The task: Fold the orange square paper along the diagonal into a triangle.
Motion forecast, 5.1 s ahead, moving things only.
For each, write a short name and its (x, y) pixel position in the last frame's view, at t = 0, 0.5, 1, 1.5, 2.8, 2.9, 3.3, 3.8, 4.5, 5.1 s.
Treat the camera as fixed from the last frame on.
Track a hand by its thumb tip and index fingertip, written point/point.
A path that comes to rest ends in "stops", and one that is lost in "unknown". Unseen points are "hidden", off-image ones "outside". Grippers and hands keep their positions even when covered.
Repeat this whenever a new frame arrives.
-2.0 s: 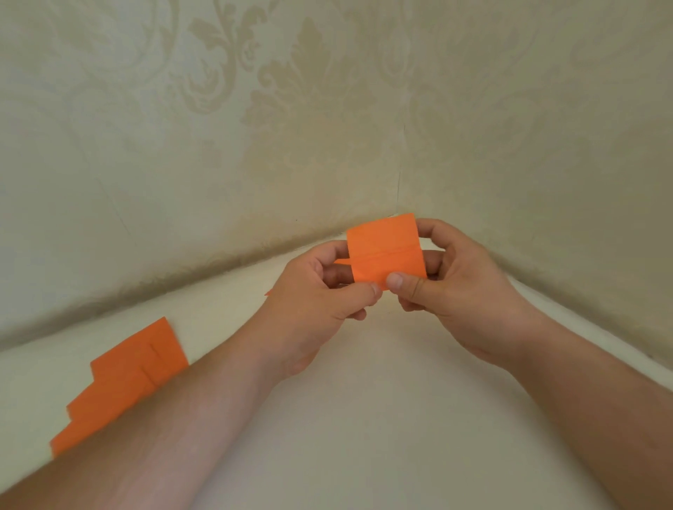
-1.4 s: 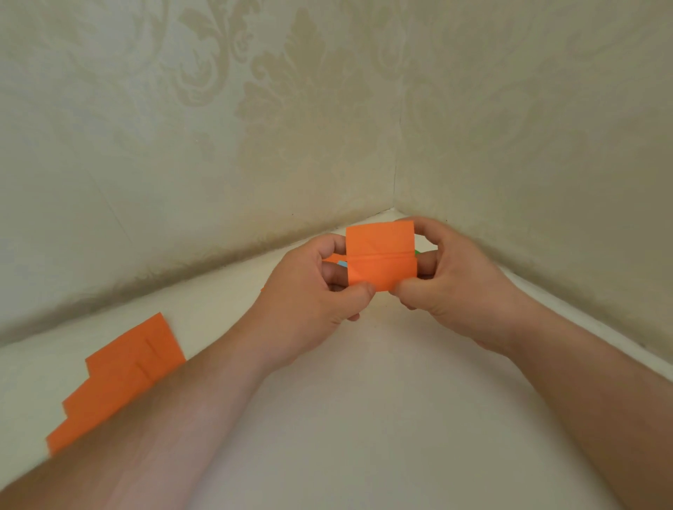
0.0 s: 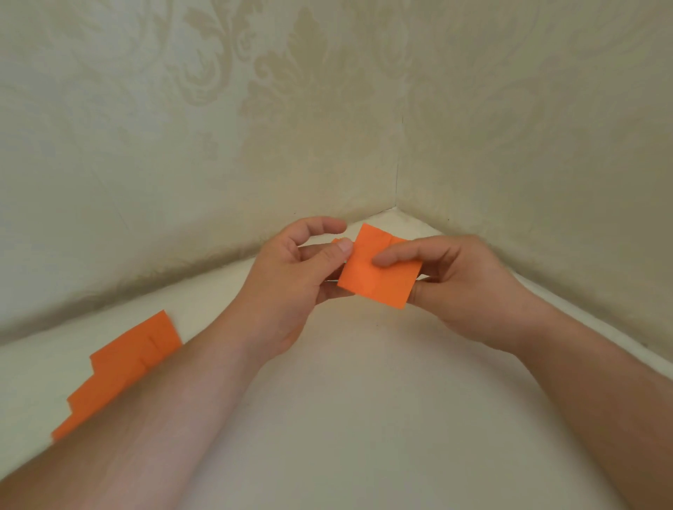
small orange square paper: (379, 268) (387, 246) (394, 249) (400, 266) (409, 287) (408, 287) (409, 287) (406, 286) (406, 296) (396, 300)
left hand: (347, 246)/(347, 232) (361, 266)/(366, 244) (380, 273)/(374, 239) (380, 288)/(380, 246) (381, 262)/(381, 251) (380, 260)/(381, 250) (375, 262)/(379, 249) (370, 259)/(373, 250) (373, 266)/(375, 256) (375, 269)/(375, 264)
right hand: (390, 286)/(376, 260) (396, 269)/(392, 246) (394, 293)/(380, 247) (404, 278)/(389, 250) (395, 253)/(398, 261) (394, 252)/(398, 259) (391, 257)/(405, 251) (388, 258)/(398, 239) (388, 264)/(391, 259) (388, 266)/(385, 261)

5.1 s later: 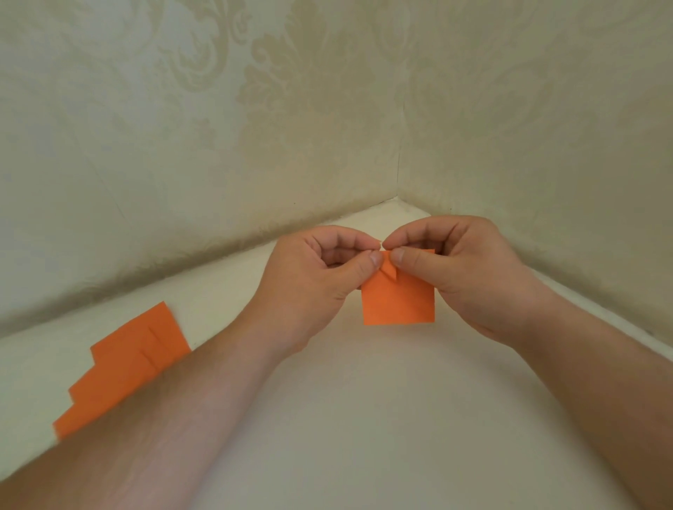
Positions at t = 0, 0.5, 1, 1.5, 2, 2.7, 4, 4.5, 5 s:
small orange square paper: (399, 289) (397, 289) (396, 287) (398, 290) (392, 289) (383, 253) (391, 253) (391, 249) (400, 271)
left hand: (377, 258)/(377, 253) (382, 262)/(379, 242) (391, 270)/(374, 230) (388, 277)/(390, 257) (371, 252)/(381, 267) (354, 249)/(356, 239) (377, 249)/(389, 260) (377, 272)/(380, 264) (379, 274)/(389, 269)
right hand: (390, 254)/(387, 250) (391, 257)/(391, 252) (389, 255)/(390, 254) (388, 258)/(393, 227) (389, 258)/(394, 220) (401, 239)/(401, 211) (394, 251)/(405, 252) (401, 241)/(403, 228) (396, 252)/(395, 248)

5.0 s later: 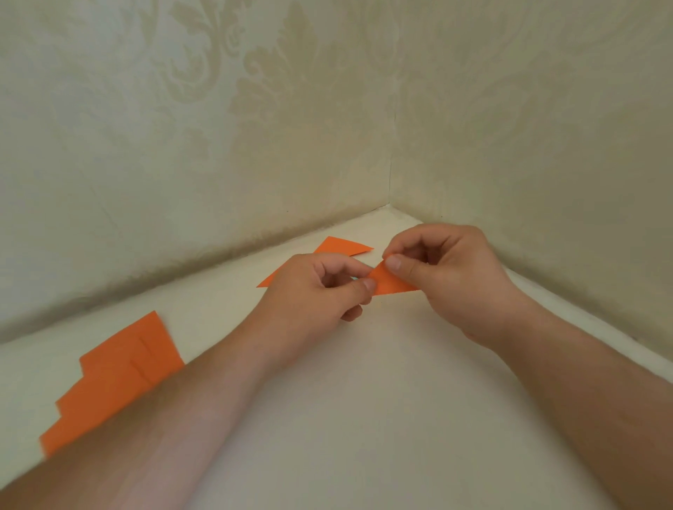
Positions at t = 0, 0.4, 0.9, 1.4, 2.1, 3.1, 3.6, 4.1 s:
small orange square paper: (391, 280) (401, 275) (389, 279) (378, 282) (380, 270) (373, 266) (365, 307) (357, 312)
left hand: (371, 282)/(380, 278) (376, 286)/(377, 277) (366, 272)/(376, 275) (366, 273)/(370, 275) (360, 264)/(366, 264) (359, 247)/(361, 242) (364, 266)/(370, 271) (362, 259)/(366, 269)
right hand: (388, 260)/(386, 257) (392, 259)/(390, 263) (377, 275)/(375, 271) (380, 276)/(385, 279) (380, 266)/(375, 259) (377, 260)/(377, 259) (379, 260)/(378, 267) (376, 267)/(377, 276)

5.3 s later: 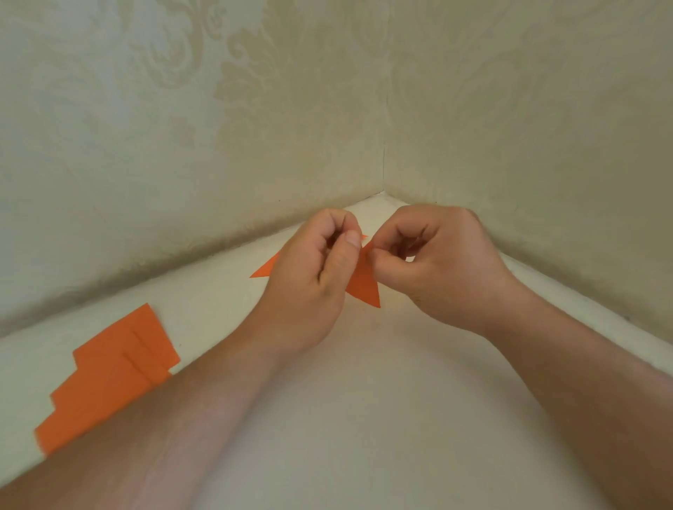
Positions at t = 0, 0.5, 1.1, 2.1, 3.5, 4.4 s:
small orange square paper: (364, 280) (367, 280) (396, 224) (358, 234) (377, 238) (348, 257)
larger orange square paper: (81, 411) (81, 411) (81, 411) (81, 411) (81, 411) (96, 426)
left hand: (353, 233)/(360, 247) (359, 250)/(363, 251) (316, 233)/(325, 241) (348, 253)/(351, 223) (336, 277)/(348, 267) (87, 495)/(112, 348)
right hand: (372, 254)/(378, 265) (372, 255)/(377, 267) (435, 205)/(442, 212) (381, 241)/(387, 234) (415, 235)/(403, 225) (108, 448)/(129, 365)

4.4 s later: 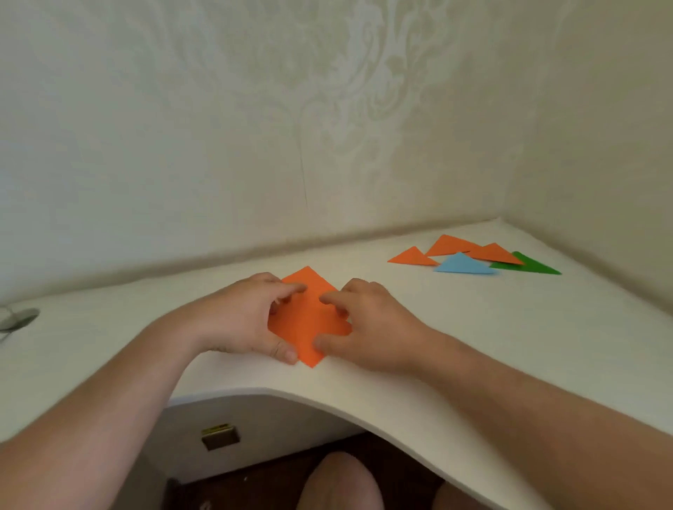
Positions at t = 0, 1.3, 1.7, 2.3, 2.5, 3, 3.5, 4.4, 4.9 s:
larger orange square paper: (308, 324) (449, 227) (516, 218) (513, 228) (513, 246) (514, 240) (522, 258) (517, 253) (523, 258)
left hand: (299, 362)/(306, 284) (430, 228)/(432, 211) (502, 223)/(501, 211) (492, 235)/(497, 225) (507, 248)/(503, 234) (496, 239)/(504, 228) (512, 252)/(529, 236) (506, 244)/(517, 235) (509, 247)/(521, 241)
right hand: (314, 338)/(318, 297) (456, 226)/(465, 222) (547, 225)/(559, 201) (528, 251)/(523, 231) (524, 268)/(516, 247) (533, 263)/(527, 254) (524, 256)/(544, 266) (543, 246)/(550, 243) (544, 241)/(554, 238)

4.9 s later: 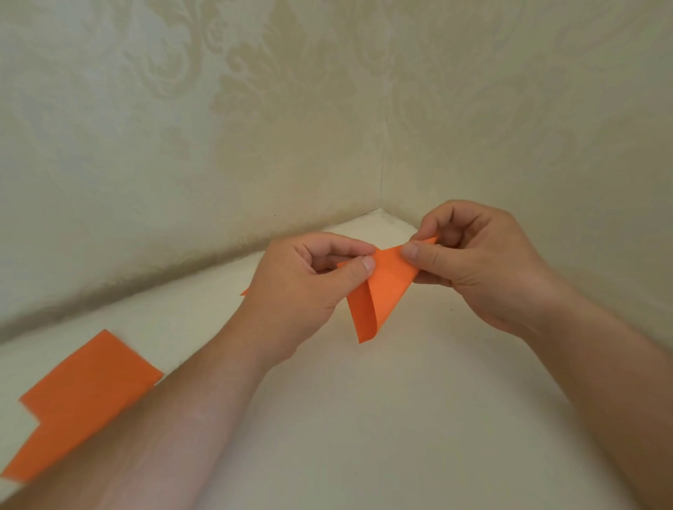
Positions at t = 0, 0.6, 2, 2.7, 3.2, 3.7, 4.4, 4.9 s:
larger orange square paper: (382, 282) (379, 278) (372, 273) (377, 273) (380, 273) (379, 273) (381, 267) (373, 258)
left hand: (370, 262)/(379, 255) (364, 257)/(368, 246) (357, 254)/(362, 243) (360, 255)/(368, 243) (362, 256)/(372, 243) (361, 256)/(371, 243) (359, 252)/(357, 231) (348, 243)/(342, 219)
right hand: (406, 252)/(419, 244) (379, 269)/(389, 219) (403, 243)/(404, 200) (414, 238)/(409, 199) (412, 237)/(418, 195) (422, 231)/(427, 191) (378, 276)/(380, 225) (376, 285)/(376, 231)

